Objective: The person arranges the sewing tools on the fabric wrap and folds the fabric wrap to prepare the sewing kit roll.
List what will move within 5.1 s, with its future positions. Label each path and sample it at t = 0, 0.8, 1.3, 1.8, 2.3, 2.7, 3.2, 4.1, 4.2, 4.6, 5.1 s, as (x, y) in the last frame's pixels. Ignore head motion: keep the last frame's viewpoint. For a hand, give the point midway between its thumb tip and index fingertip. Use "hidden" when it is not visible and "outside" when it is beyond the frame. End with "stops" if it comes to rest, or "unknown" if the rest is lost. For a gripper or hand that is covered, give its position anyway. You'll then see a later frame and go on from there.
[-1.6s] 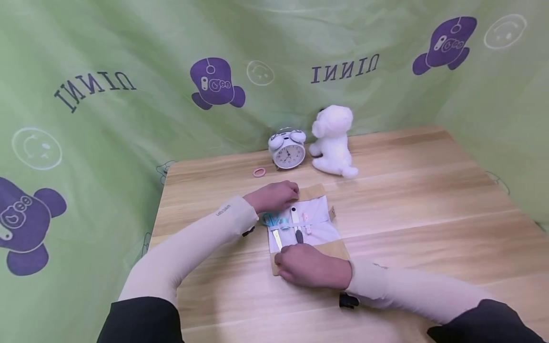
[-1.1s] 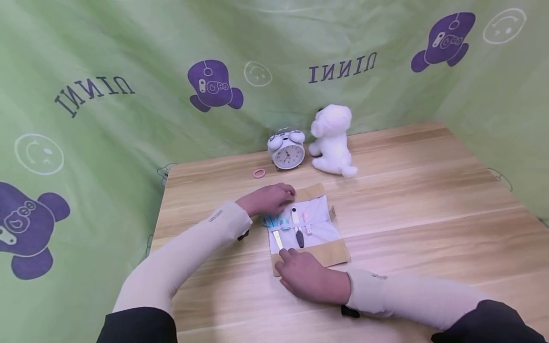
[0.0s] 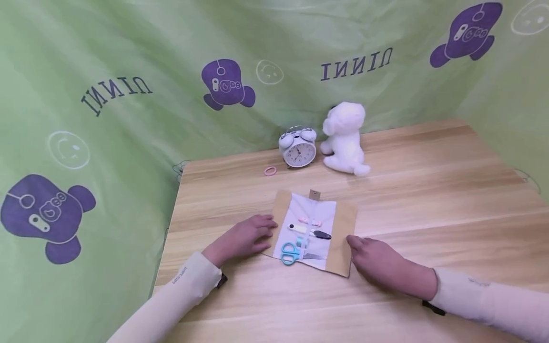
tan fabric sewing kit wrap with tools: (310, 232) (309, 224) (310, 223) (309, 219) (309, 216) (308, 215) (310, 212) stops
left hand: (270, 242) (281, 251) (282, 257) (280, 253) (278, 241) (279, 233) (280, 220) (281, 227) (280, 229) (277, 226) (278, 222)
right hand: (359, 248) (352, 237) (351, 246) (350, 239) (348, 227) (346, 221) (343, 216) (343, 218) (343, 223) (346, 223) (343, 217)

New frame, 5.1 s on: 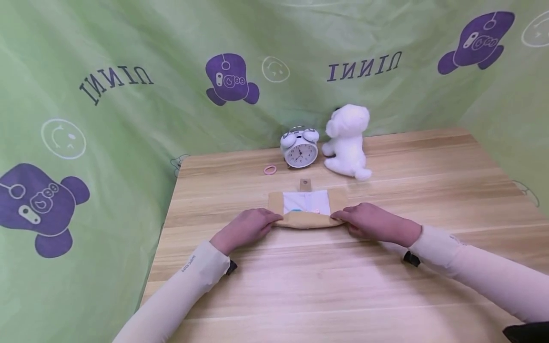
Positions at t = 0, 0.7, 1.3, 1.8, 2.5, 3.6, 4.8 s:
left hand: (277, 222) (284, 223) (281, 214) (274, 209) (276, 204) (300, 215) (299, 213)
right hand: (343, 221) (339, 222) (335, 208) (336, 201) (334, 198) (317, 195) (305, 197)

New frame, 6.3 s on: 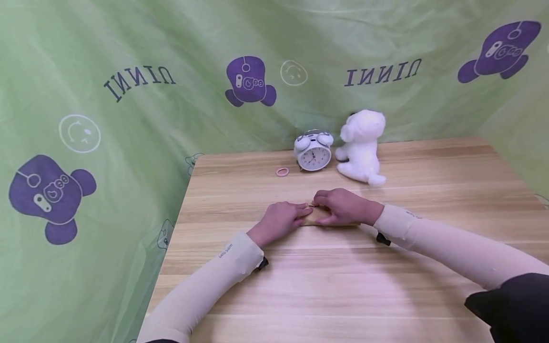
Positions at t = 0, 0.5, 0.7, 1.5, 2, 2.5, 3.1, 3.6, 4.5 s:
left hand: (310, 216) (304, 215) (305, 214) (304, 215) (304, 216) (302, 216) (295, 212) (291, 213) (283, 216)
right hand: (315, 216) (315, 215) (315, 215) (316, 214) (316, 215) (317, 214) (334, 216) (339, 214) (352, 213)

